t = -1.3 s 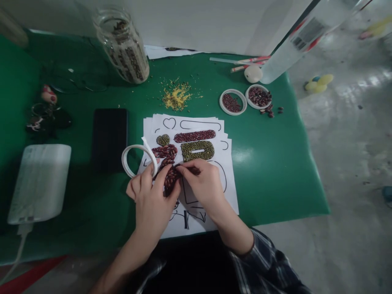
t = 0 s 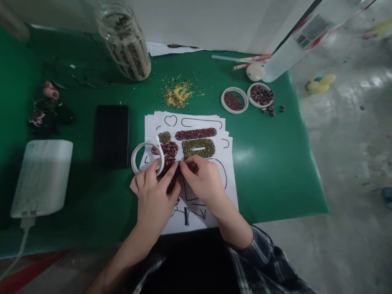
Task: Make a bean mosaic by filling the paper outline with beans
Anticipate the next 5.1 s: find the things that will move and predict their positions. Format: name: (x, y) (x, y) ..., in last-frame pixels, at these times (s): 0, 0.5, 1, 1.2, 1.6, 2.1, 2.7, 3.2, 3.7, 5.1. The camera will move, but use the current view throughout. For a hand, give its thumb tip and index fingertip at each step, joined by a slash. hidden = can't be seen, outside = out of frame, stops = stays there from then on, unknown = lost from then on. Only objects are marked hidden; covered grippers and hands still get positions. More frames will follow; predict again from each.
white double-sided tape roll: (147, 161) (147, 160) (147, 160) (147, 160) (147, 160) (147, 161) (147, 164) (130, 176) (193, 223) (164, 185)
short white tape strip: (180, 161) (180, 161) (181, 162) (181, 163) (182, 161) (180, 161) (179, 164) (209, 177) hidden hidden
left hand: (176, 178)/(178, 163) (175, 178)/(178, 164) (177, 177)/(178, 164) (176, 177)/(178, 164) (177, 177)/(178, 164) (178, 178)/(176, 162) (162, 178)/(169, 158) (152, 195)/(132, 174) (191, 249)/(201, 246) (181, 189)/(186, 186)
right hand: (184, 163)/(184, 168) (183, 163)/(183, 171) (183, 167)/(182, 167) (183, 167)/(182, 168) (185, 163)/(183, 164) (185, 163)/(181, 161) (187, 165)/(181, 162) (232, 175)/(221, 172) (235, 243)/(228, 226) (226, 191)/(224, 194)

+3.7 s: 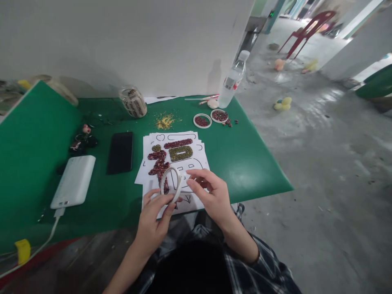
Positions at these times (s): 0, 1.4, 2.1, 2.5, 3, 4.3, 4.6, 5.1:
white double-sided tape roll: (171, 185) (153, 167) (153, 156) (156, 155) (157, 155) stops
left hand: (171, 204)/(176, 198) (165, 171)/(167, 167) (164, 162)/(170, 162) (168, 161)/(173, 161) (168, 160)/(173, 162) (169, 160)/(174, 165) (169, 161)/(172, 168) (172, 164)/(173, 167)
right hand: (189, 182)/(186, 175) (194, 169)/(194, 173) (195, 158)/(196, 162) (195, 156)/(196, 161) (195, 157)/(196, 161) (192, 159)/(193, 161) (187, 159)/(188, 161) (178, 162)/(180, 163)

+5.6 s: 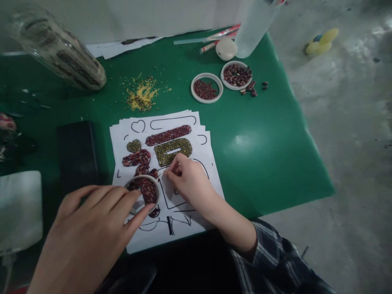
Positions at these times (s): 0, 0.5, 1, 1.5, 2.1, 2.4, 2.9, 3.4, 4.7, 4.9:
white double-sided tape roll: (141, 194) (140, 194) (151, 196) (150, 197) (151, 200) (158, 202) (164, 198) (216, 233) (173, 278) (170, 254)
left hand: (130, 210)/(146, 207) (144, 218)/(152, 213) (175, 212)/(175, 204) (171, 215)/(173, 215) (170, 217)/(174, 215) (179, 219)/(185, 214) (191, 214)/(201, 207) (245, 287)/(239, 293) outside (165, 284)/outside
right hand: (171, 171)/(173, 173) (168, 172)/(172, 175) (164, 175)/(173, 176) (164, 176)/(172, 177) (168, 172)/(166, 174) (162, 173)/(162, 177) (162, 170)/(164, 172) unknown

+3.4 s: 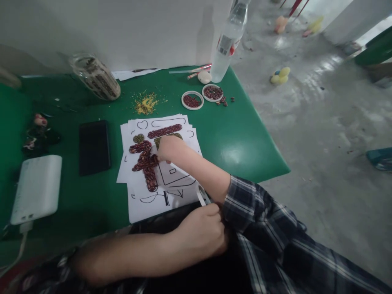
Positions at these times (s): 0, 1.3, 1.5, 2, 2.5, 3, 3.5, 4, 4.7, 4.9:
white double-sided tape roll: (203, 198) (170, 195) (168, 191) (141, 158) (138, 151) (147, 156) (139, 152) (141, 153) stops
left hand: (224, 231)/(219, 236) (165, 218)/(178, 217) (164, 210)/(178, 207) (153, 171)/(162, 162) (146, 161)/(166, 155) (153, 164)/(169, 162) (149, 162)/(165, 156) (153, 161)/(166, 157) (153, 162)/(162, 157) (152, 161)/(162, 157)

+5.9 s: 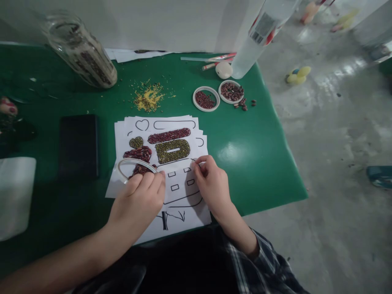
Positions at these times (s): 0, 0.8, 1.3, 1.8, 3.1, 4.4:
white double-sided tape roll: (138, 171) (139, 172) (136, 180) hidden (155, 191) (148, 196)
left hand: (154, 182)/(164, 173) (157, 184)/(162, 180) (138, 189)/(153, 181) unknown
right hand: (196, 165)/(196, 166) (174, 170)/(172, 171) (167, 171)/(169, 172) (163, 172)/(170, 172) (164, 174)/(169, 175) (162, 177)/(168, 176)

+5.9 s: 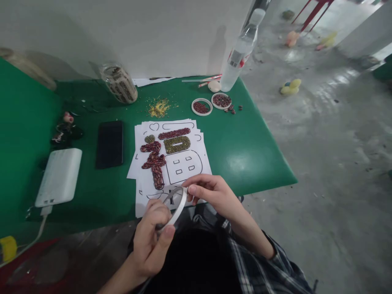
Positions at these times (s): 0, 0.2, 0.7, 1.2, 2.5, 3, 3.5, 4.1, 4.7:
white double-sided tape roll: (172, 208) (175, 212) (179, 211) (180, 212) (168, 193) (168, 196) (168, 196) (171, 201) (178, 213)
left hand: (165, 225)/(169, 229) (174, 229)/(178, 235) (184, 227)/(183, 237) (193, 228)/(183, 234) (171, 175)/(182, 183) (173, 176)/(183, 187) (171, 176)/(183, 187) (175, 184)/(180, 192) (180, 192)/(189, 198)
right hand: (188, 188)/(184, 188) (190, 194)/(190, 191) (191, 191)/(191, 190) (192, 186)/(194, 189) (168, 161)/(166, 164) (168, 160)/(167, 163) (171, 158)/(170, 157) (168, 162)/(171, 162) (166, 169)/(170, 166)

